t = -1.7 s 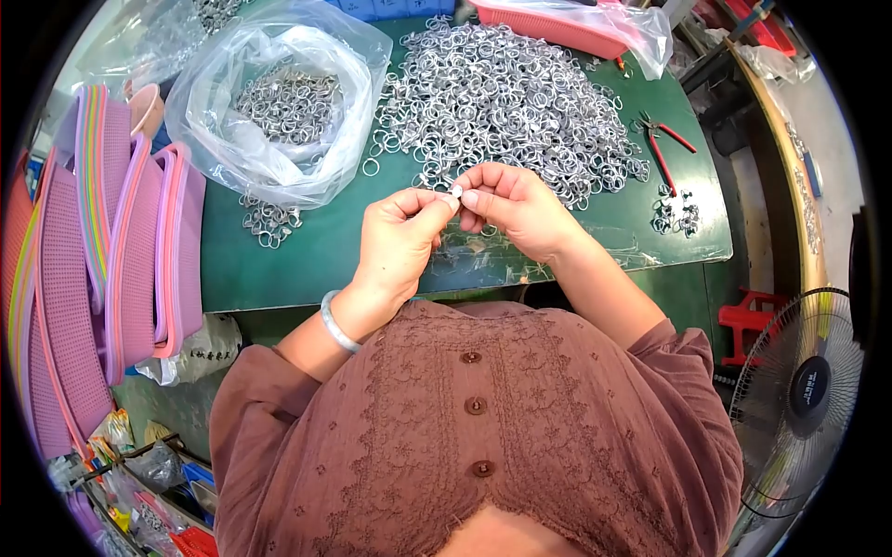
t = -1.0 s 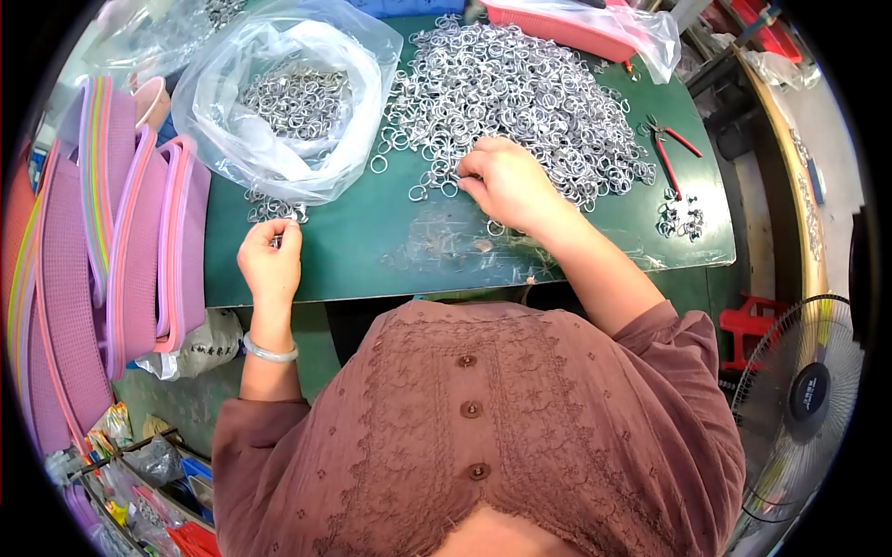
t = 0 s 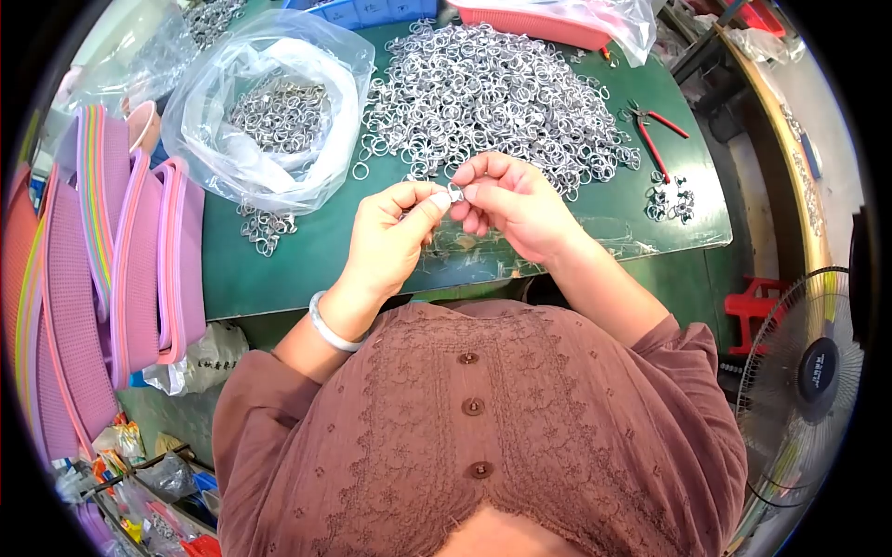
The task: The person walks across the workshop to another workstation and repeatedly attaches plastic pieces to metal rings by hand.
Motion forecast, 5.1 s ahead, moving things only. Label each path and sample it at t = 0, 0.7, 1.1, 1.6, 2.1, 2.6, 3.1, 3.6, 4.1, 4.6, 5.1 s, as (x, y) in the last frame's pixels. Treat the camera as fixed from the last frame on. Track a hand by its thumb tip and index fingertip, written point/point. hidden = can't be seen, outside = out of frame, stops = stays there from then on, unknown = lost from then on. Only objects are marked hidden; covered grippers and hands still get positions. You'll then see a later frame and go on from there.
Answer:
silver metal ring: hidden hidden hidden hidden (476, 206) (472, 205) (469, 208) (466, 205) (463, 201) (457, 202) (346, 215)
bunch of silver metal rings: hidden hidden hidden hidden (407, 236) hidden hidden hidden hidden (417, 221) (316, 234)
left hand: (446, 198)/(452, 198) (433, 192)/(442, 199) (435, 192)/(449, 189) (430, 197)/(447, 189) (411, 204)/(430, 200) (455, 214)/(464, 207) (456, 216)/(465, 208) (453, 215)/(460, 208) (451, 215)/(456, 207) (457, 214)/(458, 204) (343, 219)/(344, 217)
right hand: (469, 191)/(458, 183) (462, 203)/(461, 198) (472, 195)/(466, 180) (485, 184)/(479, 172) (489, 221)/(489, 215) (483, 191)/(477, 201) (478, 198)/(475, 206) (476, 197)/(472, 204) (476, 194)/(470, 199) (469, 196)/(463, 203) (475, 201)/(469, 195)

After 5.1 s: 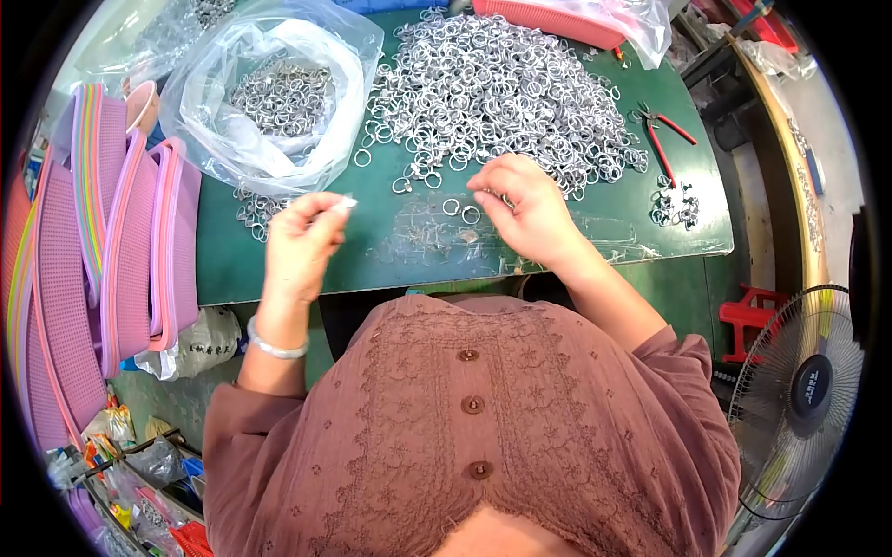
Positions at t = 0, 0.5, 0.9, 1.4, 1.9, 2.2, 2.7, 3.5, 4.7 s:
silver metal ring: (347, 203) (261, 212) hidden hidden hidden hidden hidden hidden hidden
silver metal ring: (452, 206) (454, 193) (459, 197) (477, 194) (462, 188) (445, 196) hidden hidden hidden
bunch of silver metal rings: (314, 222) (246, 231) (410, 222) (422, 225) (435, 229) (426, 230) (407, 230) hidden hidden
left hand: (343, 207)/(345, 206) (262, 214)/(260, 217) (450, 215)/(453, 211) (471, 201)/(475, 210) (447, 188)/(463, 193) (435, 195)/(456, 188) (411, 197)/(431, 198) (457, 211)/(462, 209) (454, 199)/(461, 203)
right hand: (482, 195)/(476, 189) (463, 197)/(457, 191) (468, 189)/(460, 196) (492, 189)/(479, 189) (495, 192)/(487, 179) (502, 190)/(494, 180) (482, 212)/(477, 201) (477, 214)/(476, 175) (482, 207)/(484, 170)

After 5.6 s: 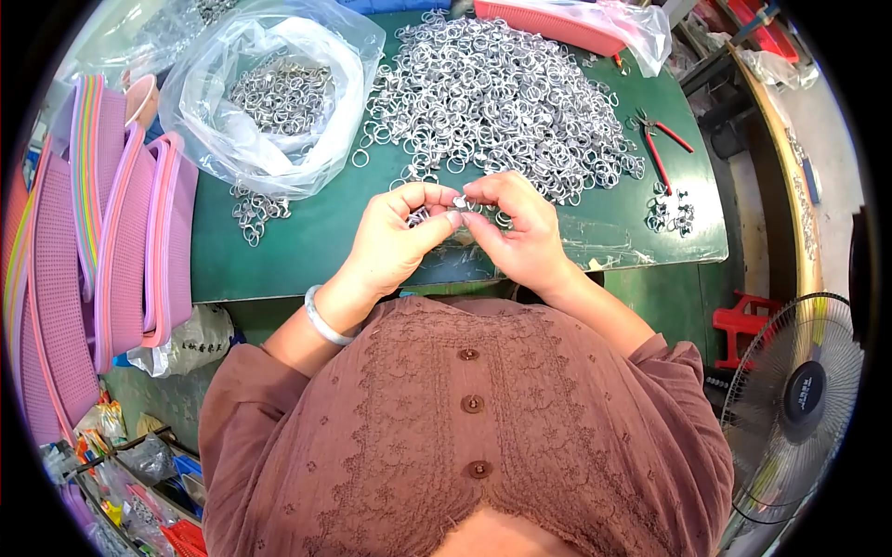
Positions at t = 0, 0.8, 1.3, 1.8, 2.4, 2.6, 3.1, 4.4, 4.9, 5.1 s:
silver metal ring: (461, 203) (369, 204) (282, 208) hidden hidden hidden hidden hidden hidden hidden
silver metal ring: hidden (475, 204) (467, 199) (461, 208) (469, 207) (468, 204) (462, 200) (445, 189) (440, 191) (436, 191)
bunch of silver metal rings: (418, 216) (338, 226) (264, 238) (407, 228) (416, 227) (415, 224) hidden (419, 227) stops
left hand: (459, 216)/(461, 202) (368, 210)/(363, 201) (285, 218)/(278, 208) (450, 226)/(446, 214) (455, 221)/(462, 220) (454, 217)/(460, 216) (449, 203)/(454, 207) (432, 185)/(457, 190) (430, 189)/(455, 192) (428, 191)/(452, 190)
right hand: (473, 215)/(475, 197) (490, 200)/(487, 184) (476, 201)/(475, 190) (475, 216)/(481, 192) (481, 218)/(486, 204) (481, 216)/(486, 201) (478, 217)/(486, 188) (498, 200)/(501, 171) (511, 198)/(506, 186) (508, 201)/(507, 194)

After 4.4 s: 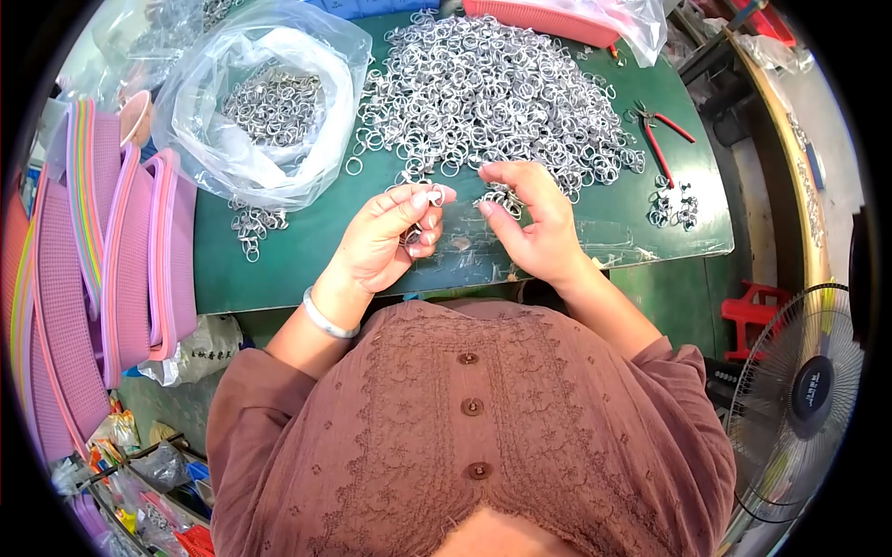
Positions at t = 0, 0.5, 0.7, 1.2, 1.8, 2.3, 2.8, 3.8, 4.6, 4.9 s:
silver metal ring: hidden hidden hidden (476, 200) (481, 199) (464, 193) (450, 193) hidden hidden hidden
bunch of silver metal rings: (411, 235) (410, 236) (410, 235) (414, 235) (430, 219) (427, 228) (425, 236) hidden hidden hidden
left hand: (422, 193)/(448, 196) (421, 196)/(447, 198) (418, 199)/(443, 196) (429, 205)/(442, 198) (465, 217)/(472, 204) (449, 196)/(461, 197) (437, 197)/(454, 196) (452, 212)/(460, 212) (445, 203)/(452, 205) (445, 204)/(453, 207)
right hand: (491, 204)/(492, 175) (505, 201)/(499, 189) (503, 204)/(501, 196) (491, 198)/(493, 196) (487, 193)/(476, 199) (488, 192)/(480, 190) (500, 190)/(494, 182) (471, 203)/(467, 200) (468, 215)/(464, 199) (465, 217)/(459, 189)

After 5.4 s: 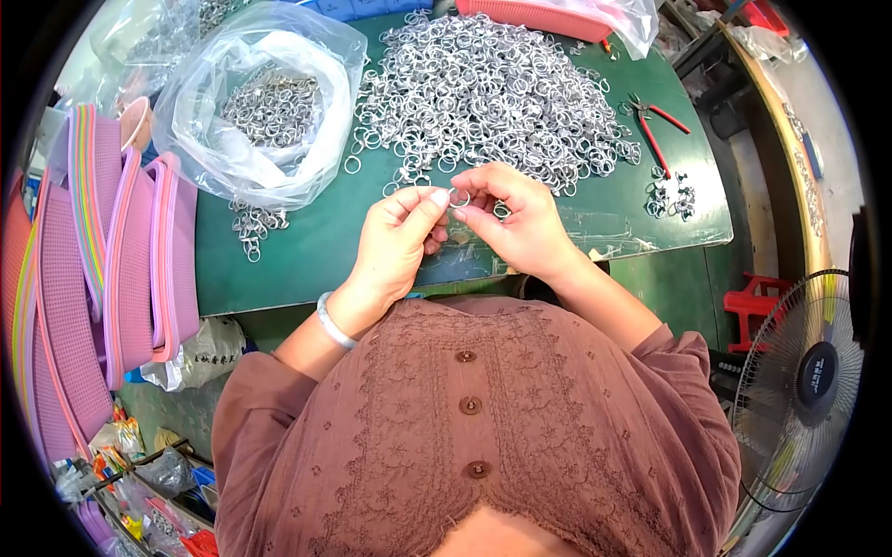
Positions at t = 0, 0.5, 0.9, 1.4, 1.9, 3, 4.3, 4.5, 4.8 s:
silver metal ring: (459, 198) (438, 192) hidden hidden hidden hidden hidden hidden hidden
silver metal ring: hidden hidden (481, 199) (476, 183) (468, 192) (461, 190) (442, 187) (438, 191) (435, 194)
bunch of silver metal rings: hidden (423, 230) (378, 199) (286, 101) hidden hidden hidden hidden hidden
left hand: (441, 194)/(453, 199) (428, 191)/(448, 195) (365, 162)/(391, 152) (301, 99)/(288, 81) (452, 204)/(454, 199) (445, 196)/(452, 194) (427, 187)/(449, 186) (426, 190)/(448, 185) (424, 194)/(447, 186)
right hand: (465, 211)/(459, 183) (479, 200)/(474, 171) (495, 188)/(488, 171) (482, 187)/(486, 178) (478, 198)/(473, 163) (471, 202)/(474, 158) (488, 193)/(490, 154) (500, 181)/(500, 148) (512, 171)/(509, 149)

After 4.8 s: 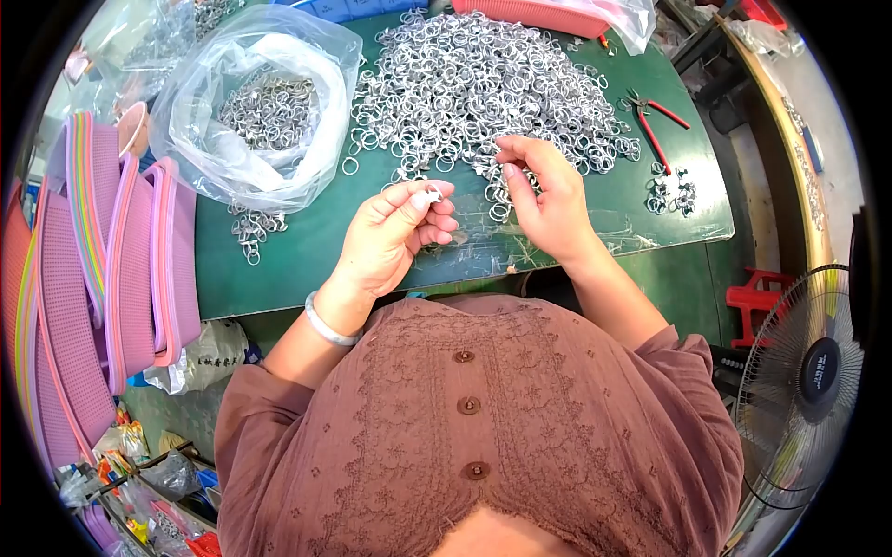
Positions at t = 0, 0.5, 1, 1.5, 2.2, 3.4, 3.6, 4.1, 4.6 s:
silver metal ring: (432, 195) (411, 216) hidden hidden hidden hidden hidden hidden hidden
silver metal ring: hidden hidden (476, 164) (467, 181) (443, 180) hidden hidden hidden hidden
silver metal ring: hidden hidden hidden hidden hidden (472, 144) (471, 167) (468, 177) (452, 178)
left hand: (421, 194)/(445, 186) (412, 206)/(428, 189) (434, 196)/(448, 188) (457, 191)/(465, 185) (434, 183)/(451, 175) (428, 192)/(445, 186) (442, 184)/(461, 177) (453, 187)/(461, 183) (440, 181)/(453, 181)
right hand: (510, 170)/(506, 147) (485, 165)/(485, 159) (476, 159)/(470, 157) (473, 174)/(466, 173) (487, 167)/(476, 159) (478, 139)/(474, 147) (475, 162)/(471, 169) (471, 171)/(469, 182) (480, 166)/(468, 178)

